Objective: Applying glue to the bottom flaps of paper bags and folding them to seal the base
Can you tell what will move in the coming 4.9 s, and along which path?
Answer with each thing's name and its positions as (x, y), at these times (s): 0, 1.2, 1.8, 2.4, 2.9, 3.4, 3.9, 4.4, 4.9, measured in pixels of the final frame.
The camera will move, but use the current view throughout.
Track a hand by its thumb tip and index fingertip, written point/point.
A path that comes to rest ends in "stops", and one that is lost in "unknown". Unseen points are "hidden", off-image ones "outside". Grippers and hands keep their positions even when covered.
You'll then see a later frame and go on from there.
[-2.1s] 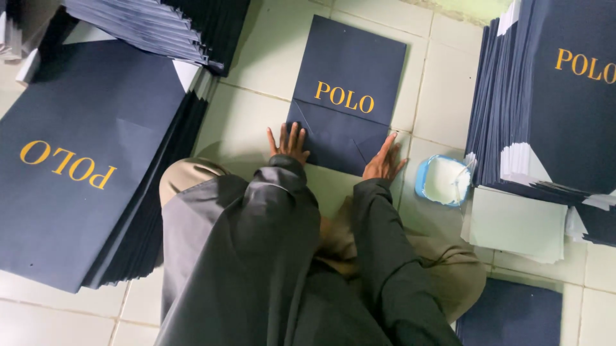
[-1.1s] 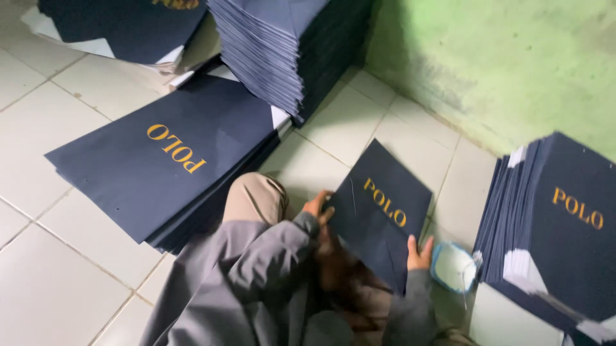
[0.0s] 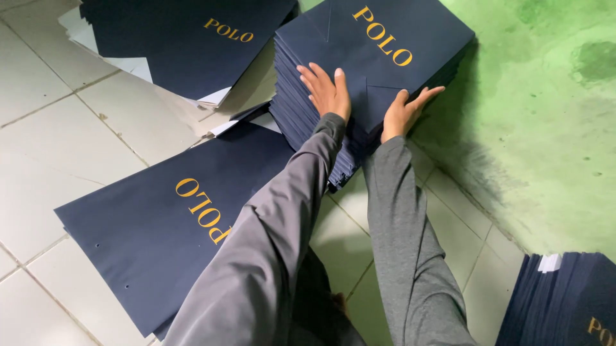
navy POLO paper bag: outside outside outside outside outside outside outside (398, 244) (404, 233)
navy POLO paper bag: hidden hidden hidden hidden hidden hidden hidden outside (464, 330)
left hand: (339, 71)/(312, 64) (346, 283)/(336, 281) (352, 302)/(349, 301) outside outside outside outside (361, 258)/(356, 226) (365, 261)/(355, 235)
right hand: (405, 92)/(443, 86) (346, 287)/(346, 291) (360, 325)/(354, 310) outside outside outside outside (399, 342)/(404, 342) (456, 313)/(449, 325)

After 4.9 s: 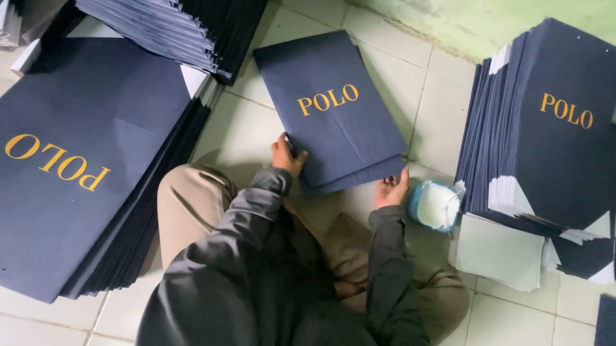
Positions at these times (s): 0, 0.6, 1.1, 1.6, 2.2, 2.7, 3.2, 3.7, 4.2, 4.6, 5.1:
navy POLO paper bag: (329, 108) (346, 45) (362, 17) (343, 123) (345, 127) (346, 123) (343, 134) (341, 137) (342, 125) (346, 124) (348, 126)
navy POLO paper bag: (361, 176) (370, 101) (336, 48) stops
cardboard base insert: (499, 250) (499, 250) (499, 250) (499, 250) (499, 250) (499, 250) (499, 250) (484, 249) (421, 163) (337, 166) (340, 168)
left hand: (305, 155)/(285, 133) (304, 78)/(290, 72) (285, 115)/(285, 110) (285, 155)/(277, 143) (310, 185)/(299, 148) (282, 156)/(282, 135) (276, 162)/(277, 141) (281, 157)/(292, 135) (282, 139)/(280, 126) (286, 142)/(286, 128) (293, 147)/(290, 134)
right hand: (402, 163)/(402, 178) (397, 95)/(410, 89) (414, 71)/(418, 59) (351, 201)/(359, 171) (341, 183)/(360, 151) (366, 167)/(390, 135) (452, 206)/(470, 194) (468, 253)/(478, 249) (448, 220)/(468, 210) (362, 184)/(371, 165) (358, 182)/(358, 182)

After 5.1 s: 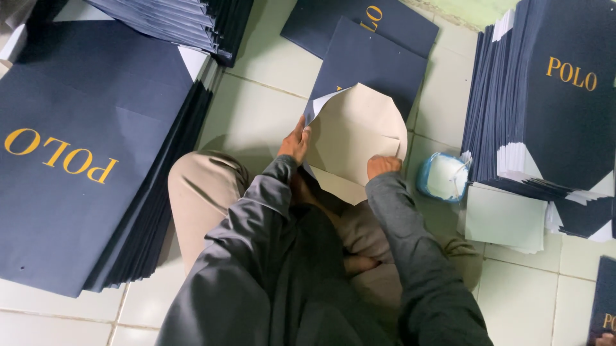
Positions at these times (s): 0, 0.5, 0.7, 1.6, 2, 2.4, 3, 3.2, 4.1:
left hand: (309, 128)/(304, 115) (314, 132)/(307, 119) (314, 131)/(307, 119) (323, 130)/(308, 120) (323, 131)/(308, 121) (347, 167)/(344, 158) (337, 175)/(333, 160) stops
right hand: (374, 161)/(373, 161) (342, 175)/(351, 131) (344, 173)/(357, 127) (338, 167)/(337, 128) (337, 168)/(337, 129) (351, 160)/(341, 135) (341, 166)/(337, 132) (341, 165)/(338, 131) (378, 166)/(350, 132)

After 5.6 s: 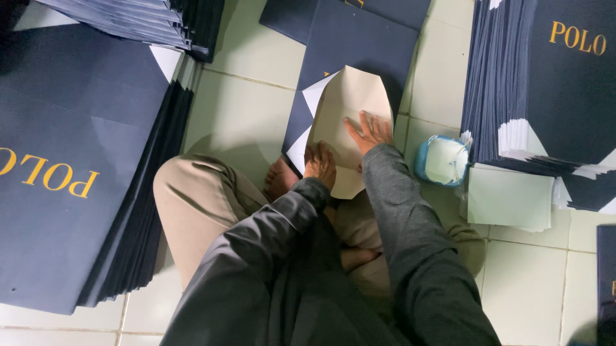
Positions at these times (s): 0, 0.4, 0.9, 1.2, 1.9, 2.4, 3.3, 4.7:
small glue brush: (455, 162) (455, 162) (455, 162) (459, 170) (451, 174) (393, 152) (400, 153) (349, 122)
left hand: (330, 164)/(327, 150) (329, 166)/(327, 151) (326, 164)/(327, 149) (323, 166)/(325, 150) (324, 167)/(327, 150) (332, 167)/(330, 156) (332, 169)/(329, 156) (338, 174)/(332, 169)
right hand: (374, 153)/(342, 122) (362, 163)/(346, 120) (440, 192)/(465, 174) (459, 182)/(465, 170) (463, 180)/(463, 174) (412, 157)/(411, 152) (413, 157)/(409, 154) (353, 120)/(354, 118)

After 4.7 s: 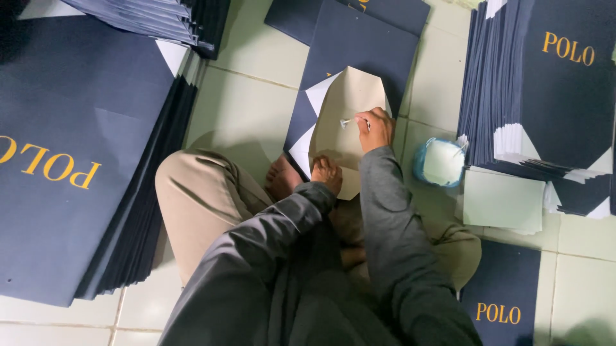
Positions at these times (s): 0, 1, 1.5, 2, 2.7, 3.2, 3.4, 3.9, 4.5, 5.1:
small glue brush: (353, 121) (348, 132) (322, 157) (333, 151) (348, 142) (350, 135) (369, 148) (461, 178) (452, 167) (452, 167)
right hand: (357, 119)/(357, 118) (353, 129)/(353, 129) (325, 152)/(322, 150) (331, 118)/(328, 115) (354, 147)/(350, 144) (354, 138)/(352, 136) (384, 160)/(381, 155) (467, 187)/(472, 180) (463, 185)/(466, 183) (370, 135)/(378, 118)

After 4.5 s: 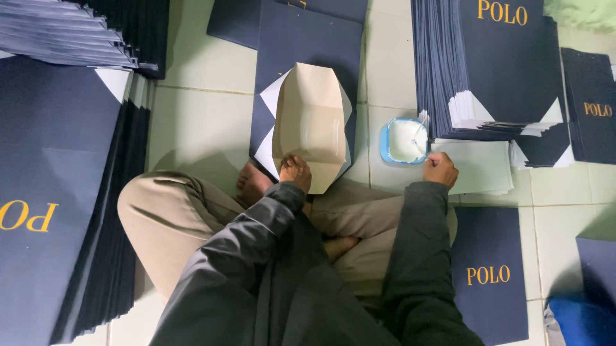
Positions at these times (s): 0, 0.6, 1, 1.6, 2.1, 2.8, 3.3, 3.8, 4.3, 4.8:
left hand: (305, 167)/(297, 159) (306, 167)/(300, 161) (266, 118)/(273, 104) (280, 125)/(273, 102) (280, 125)/(281, 102) (279, 113)/(282, 97) (275, 97)/(290, 85) (280, 97)/(292, 82) (280, 141)/(262, 109) (281, 141)/(264, 111)
right hand: (428, 158)/(431, 156) (329, 126)/(334, 107) (328, 127)/(331, 108) (324, 128)/(326, 107) (322, 127)/(322, 107) (321, 129)/(324, 108) (319, 130)/(324, 108) (320, 130)/(325, 108) (319, 137)/(325, 119) (414, 165)/(422, 163)

